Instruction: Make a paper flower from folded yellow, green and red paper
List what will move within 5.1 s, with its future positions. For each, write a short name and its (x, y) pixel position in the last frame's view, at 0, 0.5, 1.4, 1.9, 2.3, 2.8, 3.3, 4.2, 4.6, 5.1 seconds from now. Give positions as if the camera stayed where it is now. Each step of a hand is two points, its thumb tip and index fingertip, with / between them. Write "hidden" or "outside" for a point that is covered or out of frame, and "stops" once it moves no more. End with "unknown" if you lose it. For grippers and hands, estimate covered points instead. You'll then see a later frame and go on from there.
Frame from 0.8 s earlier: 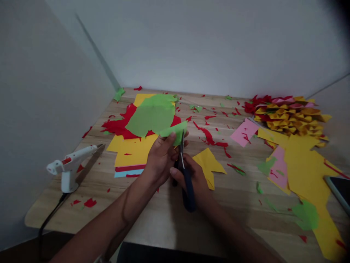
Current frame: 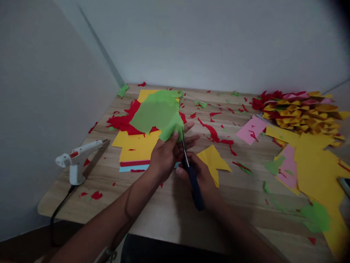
blue-handled scissors: (189, 168) (190, 168) (193, 168) (195, 168) (194, 166) (198, 165) (200, 163) (190, 168) (183, 176) (179, 180)
small green paper piece: (172, 129) (170, 126) (178, 128) (182, 131) (182, 132) (182, 127) (174, 129) (159, 133) (142, 147) (129, 149)
left hand: (182, 130)/(188, 123) (185, 136)/(187, 122) (189, 150)/(196, 148) (189, 152)/(196, 153) (190, 158)/(197, 156) (192, 146)/(199, 143) unknown
right hand: (174, 170)/(178, 160) (176, 168)/(178, 161) (176, 169)/(181, 164) (180, 167)/(184, 166) (178, 168)/(184, 166) (183, 164)/(186, 163) (186, 161)/(188, 162) (178, 167)/(180, 166) (169, 180)/(172, 174) (168, 190)/(167, 183)

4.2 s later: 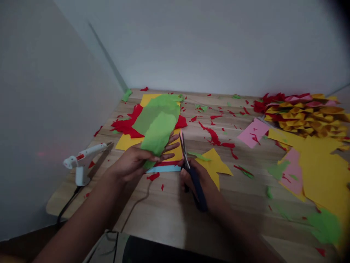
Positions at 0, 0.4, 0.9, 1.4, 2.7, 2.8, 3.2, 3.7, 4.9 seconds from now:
blue-handled scissors: (189, 172) (182, 179) (178, 183) (179, 183) (178, 187) (178, 187) (180, 183) (178, 186) (180, 203)
small green paper piece: (159, 137) (143, 151) (130, 153) (139, 160) (156, 133) (158, 132) (160, 140) (153, 141) (136, 132)
left hand: (161, 158)/(175, 137) (137, 166)/(159, 163) (123, 172)/(148, 167) (126, 183)/(154, 182) (156, 122)/(163, 107) (162, 125)/(167, 109) (170, 151)/(178, 120) (144, 135)/(169, 126) (139, 135)/(146, 117)
right hand: (177, 170)/(179, 169) (168, 182)/(171, 177) (167, 193)/(167, 186) (164, 195)/(167, 184) (166, 192)/(165, 181) (168, 195)/(164, 183) (171, 191)/(165, 181) (164, 199)/(164, 186) (165, 216)/(165, 192)

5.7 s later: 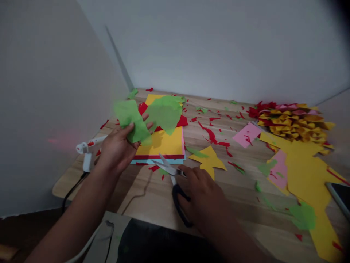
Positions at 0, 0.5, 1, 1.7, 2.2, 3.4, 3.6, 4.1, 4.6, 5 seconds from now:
blue-handled scissors: (177, 183) (166, 170) (164, 173) (164, 169) (188, 151) (179, 125) (179, 126) (177, 127) (184, 129) (187, 135)
small green paper piece: (132, 120) (144, 121) (160, 115) (173, 85) (152, 64) (145, 54) (145, 51) (141, 52) (150, 74) (161, 77)
left hand: (136, 124)/(136, 108) (145, 123)/(155, 119) (162, 118)/(171, 115) (171, 86)/(175, 68) (153, 63)/(154, 36) (148, 62)/(145, 19) (148, 60)/(143, 18) (143, 56)/(137, 20) (147, 72)/(156, 50) (155, 79)/(174, 61)
right hand: (174, 192)/(173, 169) (171, 175)/(168, 159) (167, 180)/(166, 164) (168, 182)/(166, 167) (179, 167)/(179, 146) (163, 133)/(165, 125) (161, 136)/(165, 126) (157, 137)/(164, 130) (170, 142)/(170, 133) (174, 148)/(173, 142)

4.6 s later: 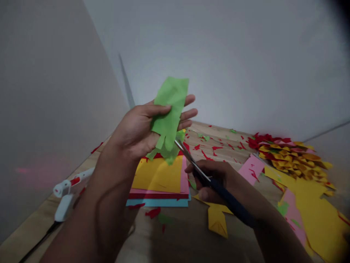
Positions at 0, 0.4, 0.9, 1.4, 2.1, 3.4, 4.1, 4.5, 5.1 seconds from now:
blue-handled scissors: (208, 179) (208, 183) (213, 185) (211, 186) (210, 187) (217, 239) (218, 259) (211, 253) outside
small green paper piece: (170, 111) (184, 117) (187, 121) (194, 126) (186, 120) (195, 154) (193, 171) (196, 175) (202, 172)
left hand: (170, 111)/(179, 90) (178, 119)/(199, 104) (179, 121)/(203, 107) (188, 129)/(209, 110) (184, 120)/(199, 99) (196, 146)/(208, 140) (188, 164)/(204, 151) (191, 164)/(199, 145) (204, 162)/(215, 162)
right hand: (194, 199)/(187, 179) (195, 203)/(189, 189) (208, 212)/(193, 187) (205, 213)/(187, 183) (204, 211)/(190, 190) outside/(198, 231) outside/(189, 231) outside/(190, 239) outside/(203, 251)

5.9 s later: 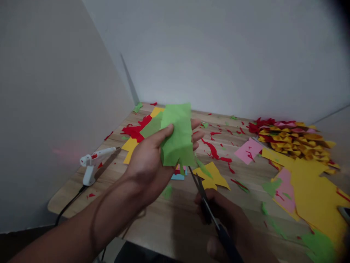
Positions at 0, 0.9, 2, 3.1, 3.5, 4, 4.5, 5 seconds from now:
blue-handled scissors: (212, 216) (207, 216) (192, 208) (190, 209) (182, 198) (159, 187) (164, 188) (164, 188)
small green paper piece: (177, 135) (190, 147) (179, 140) (179, 140) (167, 132) (169, 143) (192, 170) (214, 164)
thin green paper strip: (205, 169) (205, 169) (205, 169) (205, 169) (205, 169) (205, 169) (200, 163) (197, 158)
left hand: (174, 125)/(189, 116) (190, 138)/(205, 134) (169, 135)/(185, 125) (171, 135)/(185, 124) (164, 125)/(174, 124) (172, 137)/(174, 137) (183, 163)/(184, 148) (184, 164)/(182, 165)
right hand: (202, 248)/(197, 201) (190, 239)/(188, 210) (180, 218)/(175, 196) (171, 217)/(174, 201) (182, 211)/(184, 189) (161, 196)/(160, 183) (199, 161)/(198, 163) (216, 159)/(213, 153)

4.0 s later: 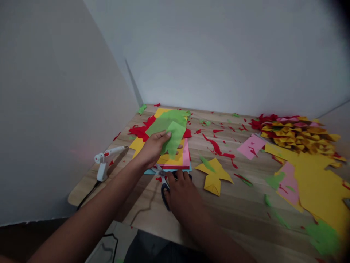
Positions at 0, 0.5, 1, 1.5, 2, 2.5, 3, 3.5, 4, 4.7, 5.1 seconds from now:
small green paper piece: (174, 139) (195, 163) (217, 159) (229, 152) (215, 156) (216, 157) (214, 161) (214, 161) (216, 157) (205, 146) (205, 146)
white hot glue gun: (107, 157) (107, 157) (107, 157) (107, 157) (107, 157) (107, 157) (107, 157) (117, 156) (266, 199) (248, 189) (242, 185)
thin green paper strip: (207, 164) (203, 157) (201, 153) (199, 150) (196, 149) (193, 149) (190, 149) stops
left hand: (176, 134)/(178, 134) (187, 157)/(188, 144) (189, 159)/(186, 160) (198, 150)/(200, 148) (206, 168)/(209, 164) (204, 152)/(203, 152) (128, 176)/(121, 164) (115, 172)/(105, 161) (210, 168)/(211, 163) (210, 174)/(213, 168) (209, 174)/(212, 168)
right hand: (168, 189)/(166, 178) (202, 155)/(202, 158) (219, 154)/(216, 149) (226, 149)/(227, 140) (218, 156)/(218, 141) (221, 152)/(224, 139) (227, 150)/(228, 142) (150, 196)/(153, 177) (246, 202)/(241, 194) (236, 187)/(233, 196) (230, 183)/(237, 203)

